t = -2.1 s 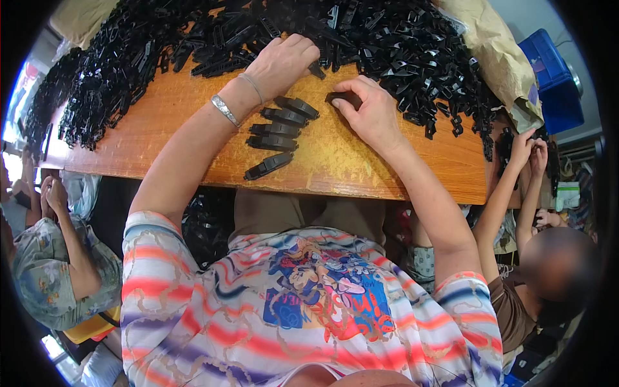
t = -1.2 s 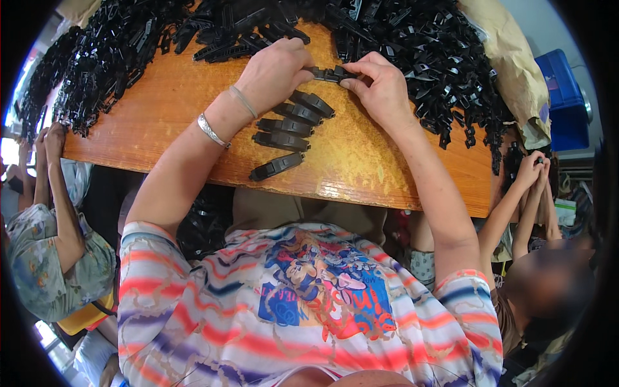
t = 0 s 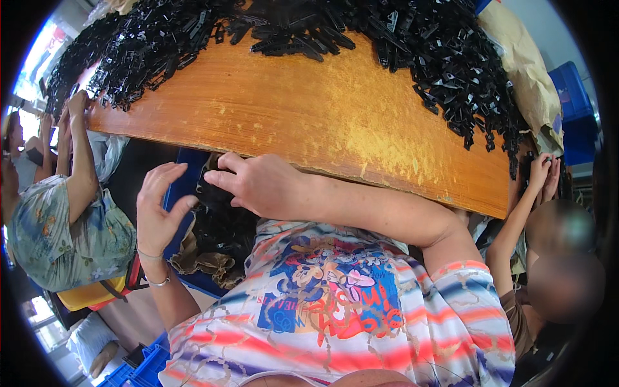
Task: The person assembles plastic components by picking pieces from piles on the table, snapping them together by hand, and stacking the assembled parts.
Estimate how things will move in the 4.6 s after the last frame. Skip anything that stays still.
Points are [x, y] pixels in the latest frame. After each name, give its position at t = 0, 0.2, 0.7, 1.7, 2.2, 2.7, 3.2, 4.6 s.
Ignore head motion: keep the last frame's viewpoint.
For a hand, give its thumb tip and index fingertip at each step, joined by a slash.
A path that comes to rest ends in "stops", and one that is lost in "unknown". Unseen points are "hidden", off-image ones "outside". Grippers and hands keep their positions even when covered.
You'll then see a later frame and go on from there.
long black plastic clip body: hidden hidden hidden [334, 104] [330, 105] [334, 102] [333, 104] [343, 125]
small black plastic clip cap: hidden hidden [426, 100] [369, 109] [355, 104] [353, 97] [348, 101] [356, 122]
long black plastic clip body: hidden hidden hidden [328, 58] [328, 58] [328, 58] [328, 58] [339, 79]
left hand: [194, 200]/[183, 169] [213, 137]/[212, 115] [280, 59]/[288, 41] [319, 115]/[318, 102] [318, 115]/[318, 104] [316, 112]/[313, 104] [319, 111]/[317, 104] [316, 86]/[333, 86]
right hand: [236, 203]/[209, 176] [286, 169]/[272, 145] [422, 107]/[423, 90] [369, 121]/[374, 110] [358, 118]/[358, 104] [356, 108]/[353, 95] [349, 114]/[345, 102] [387, 114]/[388, 104]

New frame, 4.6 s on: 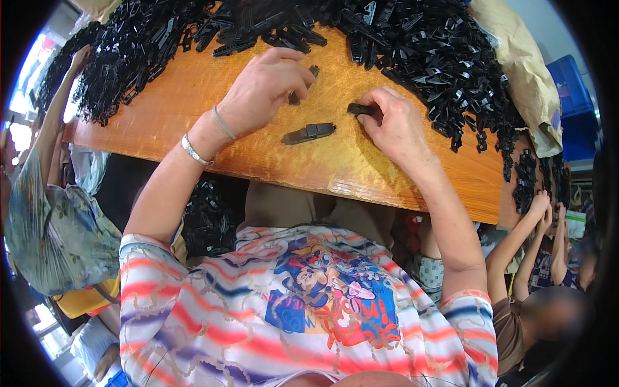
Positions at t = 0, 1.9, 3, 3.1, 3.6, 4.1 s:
long black plastic clip body: [304, 84] [308, 120] stops
small black plastic clip cap: [363, 109] [322, 118] stops
long black plastic clip body: hidden [317, 84] [309, 95] [313, 106] stops
small black plastic clip cap: hidden [371, 86] [321, 95] [327, 106] stops
long black plastic clip body: hidden hidden hidden hidden [312, 64] [325, 78]
left hand: [283, 92]/[300, 91] [306, 85]/[304, 74] [303, 101]/[301, 95] [292, 77]/[295, 70] [304, 71]/[297, 63] [312, 80]/[310, 68]
right hand: [364, 117]/[365, 107] [373, 92]/[371, 78] [324, 97]/[323, 85] [342, 105]/[342, 93] [380, 70]/[378, 60] [359, 86]/[360, 82]

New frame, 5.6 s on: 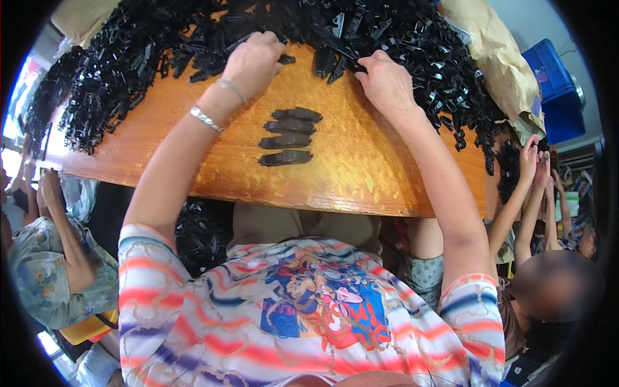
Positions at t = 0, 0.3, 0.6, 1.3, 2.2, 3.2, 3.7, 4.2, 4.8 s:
long black plastic clip body: [285, 158] [285, 158] [285, 158] [285, 158] [280, 152] [227, 162] stops
long black plastic clip body: [297, 115] [297, 115] [297, 115] [297, 115] [284, 115] [205, 117] stops
long black plastic clip body: [283, 59] [282, 63] [299, 80] [295, 88] [297, 91] [296, 104] [290, 107] [299, 112] [283, 139]
small black plastic clip cap: hidden hidden [343, 92] [336, 104] [340, 107] [317, 101] [307, 106] [318, 110] [268, 137]
left hand: [278, 64]/[284, 50] [282, 68]/[278, 57] [296, 84]/[298, 73] [289, 93]/[295, 76] [291, 163]/[295, 122] [288, 108]/[285, 98] [281, 112]/[276, 104] [287, 114]/[281, 107] [283, 89]/[292, 78]
right hand: [360, 76]/[364, 67] [353, 73]/[358, 66] [353, 89]/[351, 82] [342, 100]/[335, 90] [348, 113]/[343, 101] [318, 113]/[319, 98] [301, 121]/[303, 108] [319, 120]/[320, 107] [354, 98]/[357, 86]

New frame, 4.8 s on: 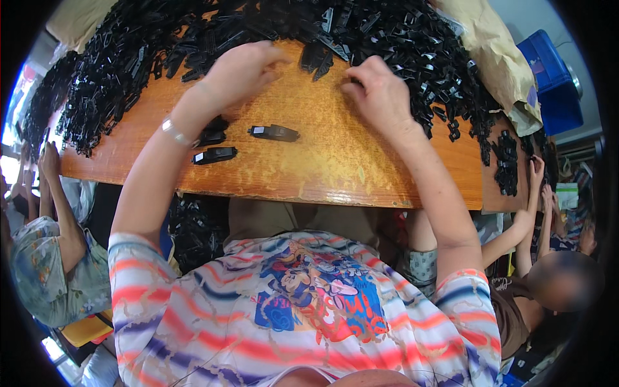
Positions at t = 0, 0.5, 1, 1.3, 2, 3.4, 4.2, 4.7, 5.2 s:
long black plastic clip body: hidden [306, 57] [298, 78] [295, 97] [282, 103] [279, 127] stops
small black plastic clip cap: hidden [367, 76] [329, 116] [326, 97] [295, 104] hidden hidden hidden hidden
long black plastic clip body: hidden hidden hidden hidden hidden [308, 100] [303, 94] [293, 128] [293, 128]
small black plastic clip cap: hidden [343, 82] [343, 82] [343, 82] [343, 82] hidden [326, 93] hidden hidden
long black plastic clip body: hidden hidden hidden hidden hidden hidden hidden [327, 66] [316, 89]
small black plastic clip cap: hidden hidden hidden hidden hidden hidden hidden [367, 87] [357, 95]
left hand: [271, 85]/[280, 73] [299, 62]/[308, 52] [300, 87]/[306, 72] [290, 100]/[299, 86] [271, 104]/[271, 94] [317, 91]/[310, 92] [293, 100]/[291, 90] [316, 79]/[319, 69] [309, 96]/[308, 83]
right hand: [343, 90]/[345, 79] [361, 82]/[366, 70] [335, 124]/[332, 109] [323, 108]/[327, 95] [291, 112]/[298, 102] [322, 96]/[323, 87] [315, 104]/[320, 92] [361, 95]/[362, 84] [353, 106]/[356, 93]

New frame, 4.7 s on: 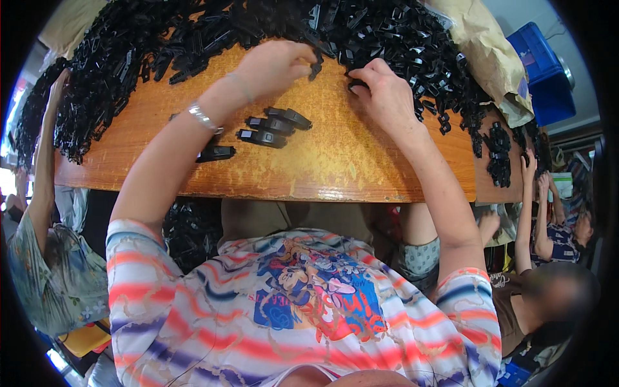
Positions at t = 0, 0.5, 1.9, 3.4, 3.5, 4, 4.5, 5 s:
long black plastic clip body: [315, 64] [305, 87] [281, 118] stops
small black plastic clip cap: [356, 83] [346, 92] hidden hidden hidden hidden hidden hidden
long black plastic clip body: hidden hidden hidden [289, 86] [288, 86] [286, 103] [285, 109] [285, 109]
small black plastic clip cap: hidden hidden hidden [314, 83] [313, 81] [298, 101] hidden hidden
long black plastic clip body: hidden hidden hidden [226, 63] [226, 63] [226, 63] [242, 55] [283, 57]
small black plastic clip cap: hidden hidden hidden hidden hidden hidden [351, 73] [332, 88]
left hand: [304, 77]/[307, 66] [298, 94]/[296, 81] [255, 68]/[264, 50] [281, 88]/[278, 78] [279, 90]/[274, 83] [271, 95]/[266, 86] [242, 65]/[236, 47] [285, 69]/[287, 53]
right hand: [350, 91]/[351, 80] [342, 102]/[345, 90] [319, 105]/[324, 91] [310, 93]/[314, 79] [309, 92]/[312, 78] [299, 106]/[300, 92] [356, 77]/[355, 69] [343, 91]/[338, 87]

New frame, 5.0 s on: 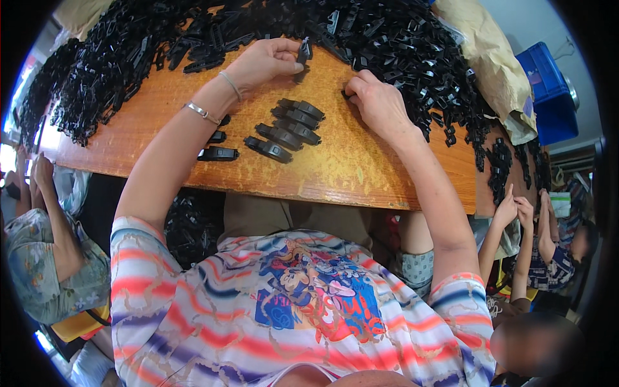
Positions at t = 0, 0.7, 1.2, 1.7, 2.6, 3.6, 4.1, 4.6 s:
long black plastic clip body: [303, 58] [305, 83] [297, 83] [297, 84] [297, 97] hidden hidden hidden
small black plastic clip cap: [346, 93] [346, 98] [327, 85] [321, 85] [308, 98] hidden hidden hidden
bunch of long black plastic pieces: hidden hidden hidden hidden hidden [203, 54] [203, 54] [219, 44]
left hand: [303, 70]/[306, 55] [293, 88]/[292, 73] [285, 88]/[282, 77] [286, 88]/[283, 79] [260, 110]/[266, 70] [162, 211]/[146, 160] [135, 143]/[131, 132] [213, 46]/[203, 32]
right hand: [356, 97]/[352, 92] [349, 90]/[349, 89] [328, 97]/[330, 86] [323, 95]/[323, 84] [311, 112]/[317, 90] [180, 198]/[153, 157] [179, 201]/[159, 177] [206, 155]/[195, 145]

